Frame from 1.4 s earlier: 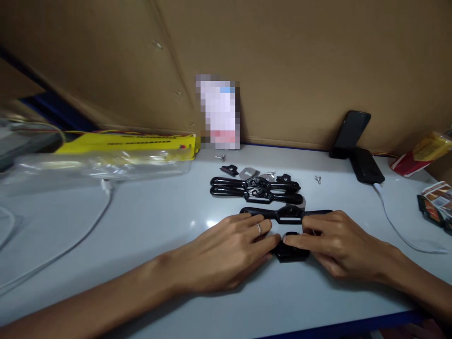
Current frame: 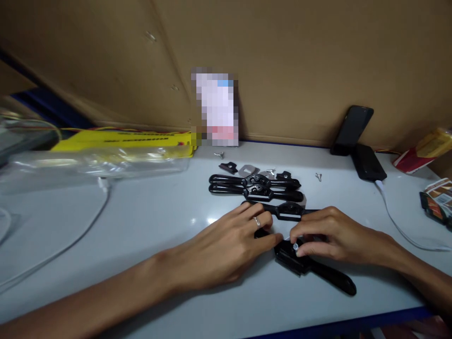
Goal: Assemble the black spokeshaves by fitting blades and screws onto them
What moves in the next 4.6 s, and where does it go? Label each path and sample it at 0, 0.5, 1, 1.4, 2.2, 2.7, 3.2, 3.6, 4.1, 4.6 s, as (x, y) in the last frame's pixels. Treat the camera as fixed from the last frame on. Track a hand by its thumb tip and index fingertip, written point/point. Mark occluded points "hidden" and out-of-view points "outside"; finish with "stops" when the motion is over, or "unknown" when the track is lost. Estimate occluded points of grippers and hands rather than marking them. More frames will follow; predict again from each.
black spokeshave with fitted cap and screw: (292, 256) (291, 263) (291, 263) (288, 255) (286, 254) (300, 233) (339, 174) (339, 175) stops
bare black spokeshave body: (290, 211) (290, 211) (290, 211) (290, 211) (290, 211) (290, 211) (290, 212) (291, 214) (300, 254) (300, 254)
left hand: (266, 243)/(281, 241) (283, 270)/(273, 257) (283, 270)/(270, 260) (283, 267)/(267, 259) (284, 267)/(268, 251) (240, 199)/(254, 192) (263, 220)/(279, 209) (252, 222)/(278, 216) (260, 250)/(283, 254) (259, 249)/(281, 252)
right hand: (295, 254)/(288, 249) (290, 260)/(281, 257) (288, 260)/(282, 258) (288, 270)/(287, 248) (280, 268)/(288, 248) (297, 239)/(295, 222) (330, 176)/(336, 173) (333, 172)/(336, 170) (319, 182)/(316, 180) (306, 204)/(309, 198)

